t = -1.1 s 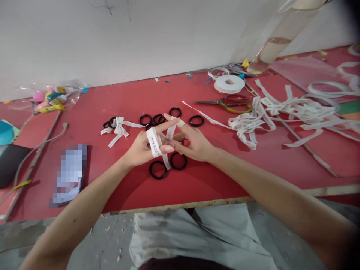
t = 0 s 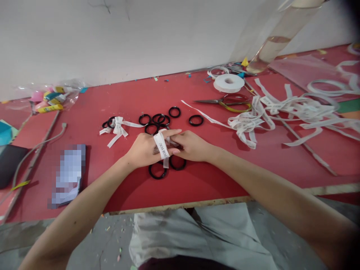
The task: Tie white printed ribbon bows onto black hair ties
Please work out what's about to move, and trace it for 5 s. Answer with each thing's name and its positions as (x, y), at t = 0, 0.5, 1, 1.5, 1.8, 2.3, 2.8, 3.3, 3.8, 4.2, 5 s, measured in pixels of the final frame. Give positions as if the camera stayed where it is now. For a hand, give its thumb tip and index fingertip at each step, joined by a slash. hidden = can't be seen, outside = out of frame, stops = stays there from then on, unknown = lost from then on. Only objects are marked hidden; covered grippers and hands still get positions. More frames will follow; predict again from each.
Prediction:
right hand: (167, 149)/(170, 148) (171, 149)/(169, 147) (171, 149)/(170, 146) (172, 148)/(171, 147) stops

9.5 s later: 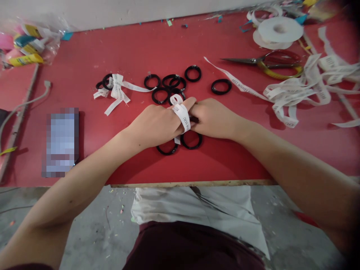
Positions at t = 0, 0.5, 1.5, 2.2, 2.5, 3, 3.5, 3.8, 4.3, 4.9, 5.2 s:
white printed ribbon strip: (181, 112) (181, 112) (179, 116) (179, 115) (179, 115) (179, 117) (179, 116) (179, 116) (181, 115) (174, 106) (169, 107)
left hand: (188, 122)/(187, 101) (187, 121)/(186, 101) (187, 123)/(187, 99) (185, 121)/(188, 99) (187, 121)/(187, 100) (187, 124)/(186, 101) (192, 122)/(186, 102) (188, 123)/(186, 101) (198, 120)/(187, 98) (189, 94)/(190, 99) (184, 92)/(193, 99)
right hand: (186, 122)/(184, 121) (185, 121)/(184, 121) (185, 121)/(184, 123) (184, 121)/(185, 123) (185, 121)/(184, 123) (184, 123)/(182, 122) (184, 121)/(182, 120) (185, 122)/(184, 122) (181, 121)/(183, 124) (175, 122)/(176, 126) (174, 122)/(176, 125)

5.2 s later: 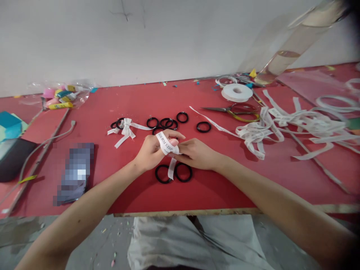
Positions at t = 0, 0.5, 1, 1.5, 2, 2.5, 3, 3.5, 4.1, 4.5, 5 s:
white printed ribbon strip: (166, 145) (164, 145) (159, 144) (161, 145) (163, 144) (163, 145) (164, 146) (173, 170) (174, 168) (180, 169) (182, 171)
left hand: (174, 139)/(182, 140) (171, 137)/(182, 135) (162, 137)/(177, 133) (159, 145)/(180, 139) (152, 147)/(179, 137) (147, 148)/(176, 137) (155, 148)/(177, 141) (192, 179)/(189, 168) (190, 174)/(186, 170) (191, 173)/(180, 172) (189, 176)/(178, 172)
right hand: (171, 155)/(173, 157) (171, 155)/(173, 157) (171, 154)/(174, 158) (177, 140)/(178, 145) (179, 137)/(174, 138) (181, 135)/(174, 133) (182, 130)/(175, 135) (177, 134)/(176, 142) (178, 133)/(174, 142) (175, 139)/(173, 147) (172, 146)/(175, 152)

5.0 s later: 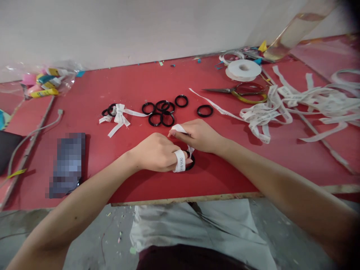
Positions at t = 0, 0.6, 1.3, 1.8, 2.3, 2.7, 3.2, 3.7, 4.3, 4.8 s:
white printed ribbon strip: (181, 159) (181, 159) (181, 160) (184, 160) (184, 161) (185, 161) (185, 161) (186, 160) stops
left hand: (188, 163)/(176, 160) (189, 163)/(175, 160) (187, 162)/(172, 160) (182, 161)/(172, 161) (181, 162)/(173, 161) (181, 162)/(173, 161) (182, 162)/(173, 162) (180, 160)/(174, 161) stops
right hand: (169, 133)/(172, 140) (172, 127)/(173, 134) (171, 130)/(174, 137) (171, 131)/(180, 138) (170, 132)/(181, 138) (170, 132)/(181, 138) (171, 133)/(183, 138) (171, 132)/(180, 138) (170, 133)/(175, 138) (170, 133)/(178, 139)

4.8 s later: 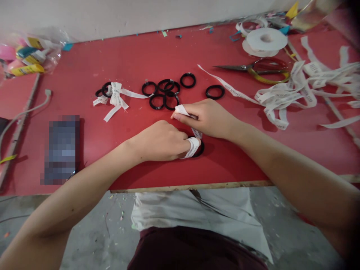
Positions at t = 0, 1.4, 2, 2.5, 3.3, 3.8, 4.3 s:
white printed ribbon strip: (193, 146) (191, 135) (185, 128) (163, 109) (149, 100) (144, 96) (156, 109)
left hand: (183, 145)/(179, 147) (197, 140)/(189, 141) (198, 135)/(187, 125) (177, 83)/(198, 116) (165, 71)/(182, 111) (140, 52)/(181, 96) (181, 82)/(198, 132)
right hand: (174, 116)/(182, 124) (204, 68)/(197, 85) (195, 81)/(185, 100) (205, 72)/(190, 102) (187, 146)/(178, 140) (202, 142)/(185, 143) (174, 119)/(166, 112)

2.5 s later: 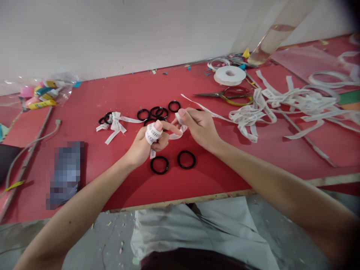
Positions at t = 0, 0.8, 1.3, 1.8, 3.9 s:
white printed ribbon strip: (154, 135) (141, 133) (138, 129) (147, 137) (156, 123)
left hand: (160, 120)/(179, 140) (150, 116)/(165, 138) (134, 103)/(165, 127) (158, 126)/(175, 154) (159, 116)/(164, 111)
right hand: (180, 109)/(175, 127) (177, 163)/(170, 157) (190, 159)/(176, 161) (164, 141)/(157, 136) (92, 171)/(103, 169)

